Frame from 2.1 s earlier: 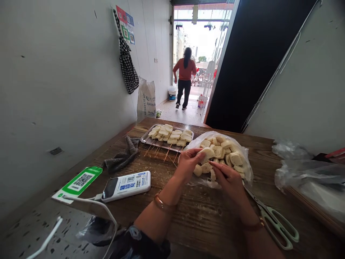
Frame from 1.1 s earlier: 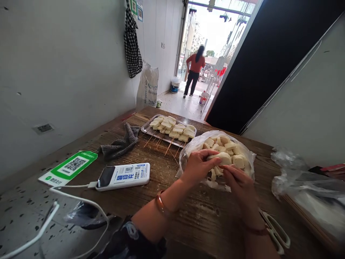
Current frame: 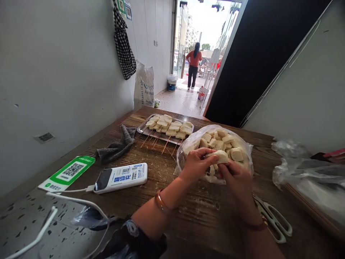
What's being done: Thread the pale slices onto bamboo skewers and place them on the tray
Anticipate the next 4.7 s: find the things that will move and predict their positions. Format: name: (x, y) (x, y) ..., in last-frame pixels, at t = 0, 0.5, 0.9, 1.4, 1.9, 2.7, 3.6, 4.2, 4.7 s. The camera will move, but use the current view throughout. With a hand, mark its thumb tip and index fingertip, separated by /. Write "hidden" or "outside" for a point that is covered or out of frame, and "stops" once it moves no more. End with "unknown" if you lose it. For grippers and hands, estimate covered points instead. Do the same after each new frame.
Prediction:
pale bun slice: (220, 156) (216, 153) (226, 146) (225, 146) (219, 149) (207, 155) (206, 154) (206, 157) (211, 158)
pale bun slice: hidden hidden hidden (204, 151) (198, 143) (197, 141) (203, 143) (202, 146) (203, 149)
bamboo skewer: hidden (219, 161) (230, 154) (228, 155) (222, 158) (212, 165) (211, 163) (210, 164) (215, 164)
left hand: (220, 157)/(218, 153) (217, 153)/(214, 151) (207, 158)/(207, 156) (205, 164)/(208, 157) (203, 146)/(195, 140) (199, 140)/(195, 139) (205, 145)/(201, 141) (201, 142)/(201, 138) (209, 148)/(212, 145)
right hand: (219, 163)/(219, 174) (218, 162)/(212, 161) (231, 156)/(225, 153) (229, 156)/(223, 152) (223, 160)/(218, 157) (212, 165)/(208, 163) (211, 164)/(207, 164) (210, 165)/(206, 164) (213, 165)/(211, 170)

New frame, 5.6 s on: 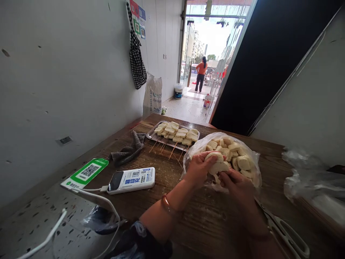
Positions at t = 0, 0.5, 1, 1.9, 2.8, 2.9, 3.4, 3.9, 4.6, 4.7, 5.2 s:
pale green-handled scissors: (281, 231) (281, 231) (281, 231) (281, 231) (281, 231) (281, 231) (273, 219) (273, 221) (298, 245) (304, 251) (244, 199)
pale bun slice: (218, 168) (211, 159) (219, 163) (232, 157) (204, 177) stops
pale bun slice: (214, 157) (206, 150) (212, 153) (224, 146) (197, 170) hidden hidden hidden hidden hidden hidden
pale bun slice: (202, 173) (202, 173) (202, 173) (210, 165) (214, 153) (214, 153) (214, 153) (214, 153) (216, 156) (217, 157) (222, 161)
bamboo skewer: (223, 174) (217, 167) (224, 170) (235, 165) (212, 185) stops
left hand: (220, 156)/(223, 155) (211, 148)/(213, 148) (208, 148)/(207, 142) (211, 164)/(212, 164) (211, 151)/(210, 148) (211, 152)/(210, 149) (213, 152)/(212, 150) (213, 154)/(212, 150) (214, 157)/(213, 152) (215, 158)/(214, 153) (219, 163)/(218, 156)
right hand: (221, 172)/(221, 182) (217, 170)/(211, 167) (222, 167)/(216, 167) (232, 164)/(227, 162) (211, 176)/(208, 178) (217, 172)/(212, 172) (274, 215)/(268, 204) (277, 227)/(272, 211) (304, 257)/(293, 233) (304, 258)/(294, 232) (238, 213)/(241, 186)

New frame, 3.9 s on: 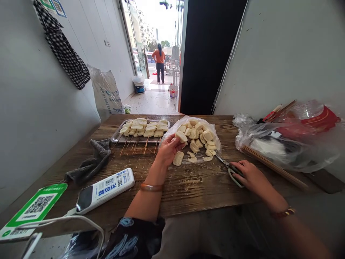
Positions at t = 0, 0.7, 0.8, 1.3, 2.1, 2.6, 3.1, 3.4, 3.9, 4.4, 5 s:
pale green-handled scissors: (231, 170) (244, 176) (246, 178) (209, 162) (204, 159) (204, 158) (202, 156) (202, 157) (214, 160) (239, 165) (245, 168)
pale bun slice: (181, 137) (183, 139) (184, 139) (188, 141) (189, 142) (188, 142) (189, 143) (187, 143) (182, 141) (181, 139) (174, 137)
left hand: (181, 137)/(180, 135) (182, 140)/(181, 137) (183, 140)/(182, 137) (187, 143)/(186, 138) (189, 144)/(186, 142) (188, 144)/(185, 142) (189, 144)/(186, 143) (189, 145)/(186, 143) (182, 139)/(182, 137) (183, 140)/(181, 137) (173, 135)/(174, 133)
right hand: (234, 173)/(230, 164) (248, 182)/(243, 171) (248, 182)/(242, 170) (208, 174)/(207, 155) (203, 167)/(201, 153) (203, 166)/(202, 153) (200, 163)/(198, 151) (200, 163)/(198, 152) (218, 166)/(214, 155) (246, 171)/(241, 165) (195, 164)/(191, 161)

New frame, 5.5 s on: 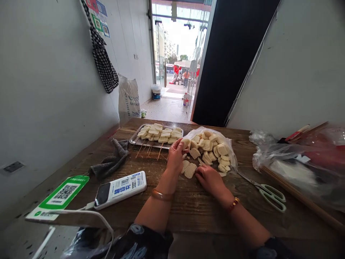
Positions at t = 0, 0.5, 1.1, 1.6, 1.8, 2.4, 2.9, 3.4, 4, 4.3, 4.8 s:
pale bun slice: (190, 170) (208, 156) (192, 152) (193, 155) (193, 155) (199, 151) (207, 159) stops
pale bun slice: (185, 166) (202, 148) (187, 145) (190, 147) (190, 146) (194, 145) (199, 152) stops
bamboo skewer: (196, 175) (212, 162) (196, 157) (195, 160) (196, 160) (202, 157) (211, 165) stops
left hand: (185, 141)/(183, 139) (186, 141)/(187, 139) (191, 142)/(189, 143) (190, 142)/(191, 145) (191, 142)/(191, 146) (187, 140)/(191, 140) (194, 146)/(191, 141) (191, 144)/(190, 140) stops
right hand: (197, 174)/(196, 176) (210, 161)/(209, 164) (193, 156)/(193, 160) (192, 161)/(191, 167) (193, 161)/(192, 168) (199, 155)/(198, 161) (209, 164)/(211, 172) (207, 166)/(208, 172) stops

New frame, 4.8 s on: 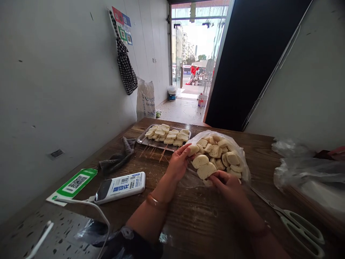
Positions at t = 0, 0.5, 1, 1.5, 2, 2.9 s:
pale bun slice: (206, 170) (206, 170) (205, 170) (206, 170) (207, 167) (198, 165)
pale bun slice: (201, 161) (201, 161) (201, 161) (202, 161) (203, 158) (193, 158)
bamboo skewer: (211, 177) (210, 177) (209, 177) (209, 177) (211, 174) (203, 172)
left hand: (192, 149)/(192, 144) (196, 151)/(198, 147) (198, 153)/(199, 150) (200, 154)/(201, 151) (191, 147)/(195, 144) (192, 148)/(193, 147)
right hand: (209, 176)/(210, 183) (208, 176)/(210, 184) (207, 174)/(210, 184) (207, 174)/(208, 183) (209, 171)/(210, 180) (203, 175)/(198, 171)

